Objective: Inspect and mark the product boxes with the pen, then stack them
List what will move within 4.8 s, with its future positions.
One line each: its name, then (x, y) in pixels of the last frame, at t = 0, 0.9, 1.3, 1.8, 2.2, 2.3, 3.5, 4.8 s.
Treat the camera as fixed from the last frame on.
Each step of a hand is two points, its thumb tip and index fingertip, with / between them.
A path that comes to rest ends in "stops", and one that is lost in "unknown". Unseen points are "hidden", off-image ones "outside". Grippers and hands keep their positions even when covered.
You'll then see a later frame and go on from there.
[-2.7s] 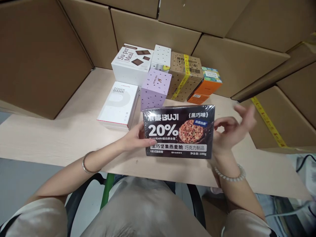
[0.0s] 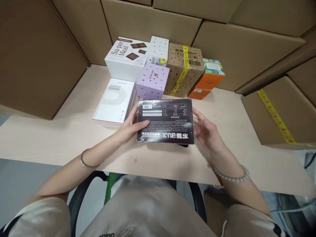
dark brown BUJI snack box: (165, 121) (167, 128) (173, 130) (171, 134) (164, 138) (163, 139) (165, 137) (164, 135)
black pen: hidden hidden (173, 110) (173, 110) (173, 110) (173, 110) (213, 134) (179, 115)
left hand: (149, 122)/(146, 101) (156, 138)/(145, 104) (154, 149)/(153, 127) (155, 144)/(155, 124) (152, 129)/(151, 115) (152, 127)/(151, 118) (155, 128)/(150, 122) (153, 126)/(149, 121)
right hand: (195, 118)/(183, 106) (174, 132)/(179, 117) (175, 147)/(198, 112) (177, 143)/(188, 123) (194, 115)/(179, 113) (191, 112)/(184, 107) (174, 134)/(183, 138) (183, 121)/(189, 127)

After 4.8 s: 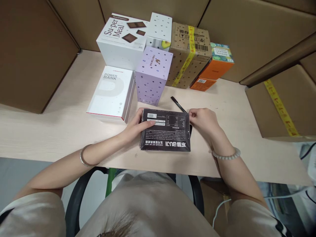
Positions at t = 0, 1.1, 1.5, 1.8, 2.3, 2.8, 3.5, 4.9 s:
dark brown BUJI snack box: (165, 130) (159, 116) (159, 116) (159, 117) (159, 118) (158, 118) (157, 118) (121, 91)
black smartphone: (191, 130) (186, 131) (204, 110) (193, 121) (198, 128) (196, 130) (196, 130) (179, 122)
black pen: (181, 108) (176, 107) stops
left hand: (154, 120)/(150, 114) (145, 117)/(137, 100) (146, 119)/(135, 100) (149, 118)/(139, 101) (149, 118)/(140, 101) (149, 118)/(140, 100) (150, 119)/(140, 101) (82, 94)/(76, 84)
right hand: (185, 115)/(191, 121) (183, 140)/(184, 122) (194, 124)/(212, 106) (186, 135)/(203, 115) (188, 143)/(213, 122) (189, 146)/(208, 122) (191, 147)/(205, 119) (178, 132)/(183, 114)

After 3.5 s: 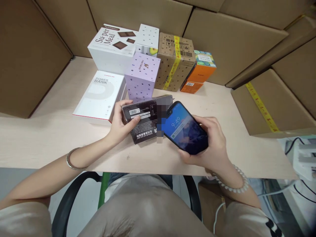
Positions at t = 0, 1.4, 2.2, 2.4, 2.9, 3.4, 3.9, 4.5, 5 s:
dark brown BUJI snack box: (148, 119) (112, 94) (91, 79) (90, 79) (89, 79) (91, 79) stops
purple dotted tea box: (142, 76) (142, 76) (142, 76) (142, 76) (142, 76) (142, 76) (144, 74) (151, 99) (161, 121)
black smartphone: (185, 128) (170, 123) (162, 125) (160, 125) (159, 124) (158, 124) (165, 124) (182, 103) (186, 106)
left hand: (141, 119)/(131, 103) (70, 94)/(64, 85) (81, 81)/(59, 83) (91, 86)/(70, 80) (120, 101)/(115, 92) (130, 111)/(126, 99) (158, 95)/(128, 67) (154, 119)/(135, 85) (149, 121)/(141, 96)
right hand: (181, 145)/(190, 117) (170, 133)/(174, 115) (164, 134)/(164, 118) (163, 135)/(161, 118) (163, 135)/(157, 118) (161, 135)/(157, 116) (169, 134)/(167, 118) (180, 111)/(184, 100) (178, 109)/(182, 102)

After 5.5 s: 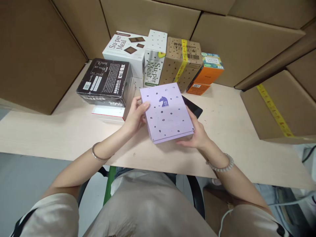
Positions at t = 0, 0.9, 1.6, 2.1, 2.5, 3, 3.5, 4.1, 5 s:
purple dotted tea box: (166, 113) (167, 110) (179, 116) (187, 113) (190, 117) (167, 114) (166, 104) (166, 113) (173, 119)
left hand: (149, 102)/(145, 99) (156, 123)/(143, 90) (161, 123)/(158, 101) (166, 155)/(155, 106) (168, 147)/(157, 110) (163, 126)/(153, 97) (142, 99)/(158, 98) (155, 112)/(146, 89) (160, 142)/(154, 105)
right hand: (175, 145)/(184, 105) (193, 136)/(182, 106) (202, 109)/(179, 108) (195, 111)/(172, 112) (200, 114)/(175, 107) (184, 117)/(162, 126) (173, 138)/(175, 117) (177, 135)/(173, 113) (172, 145)/(168, 118)

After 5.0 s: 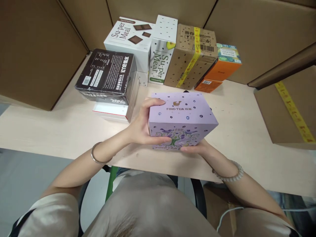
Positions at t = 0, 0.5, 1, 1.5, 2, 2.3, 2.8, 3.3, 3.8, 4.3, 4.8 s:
purple dotted tea box: (181, 120) (177, 128) (175, 124) (190, 104) (175, 114) (168, 113) (170, 117) stops
black pen: (204, 126) (204, 126) (204, 126) (204, 126) (204, 126) (199, 122) (194, 119) (245, 131) (227, 136) (237, 141) (237, 139)
left hand: (166, 145)/(161, 105) (149, 121)/(164, 108) (156, 116)/(174, 111) (173, 142)/(176, 106) unknown
right hand: (178, 148)/(174, 117) (204, 129)/(177, 123) unknown

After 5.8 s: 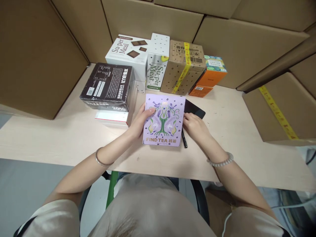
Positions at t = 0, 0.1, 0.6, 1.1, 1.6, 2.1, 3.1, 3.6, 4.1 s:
purple dotted tea box: (164, 120) (164, 119) (160, 114) (167, 100) (168, 100) (168, 101) (172, 104) (174, 102) (167, 97)
black smartphone: (195, 109) (195, 109) (191, 110) (212, 100) (230, 130) hidden (215, 106) (195, 114) hidden
left hand: (153, 108)/(157, 103) (153, 107)/(155, 101) (150, 105)/(145, 91) (159, 102)/(147, 77) (162, 107)/(150, 79) (163, 107)/(150, 78) (166, 117)/(152, 87) (169, 124)/(155, 95) (154, 99)/(163, 95)
right hand: (182, 121)/(176, 118) (184, 118)/(179, 112) (186, 119)/(193, 109) (195, 113)/(215, 95) (185, 135)/(222, 113) (185, 139)/(224, 119) (196, 113)/(212, 100) (185, 118)/(193, 107) (194, 112)/(184, 104)

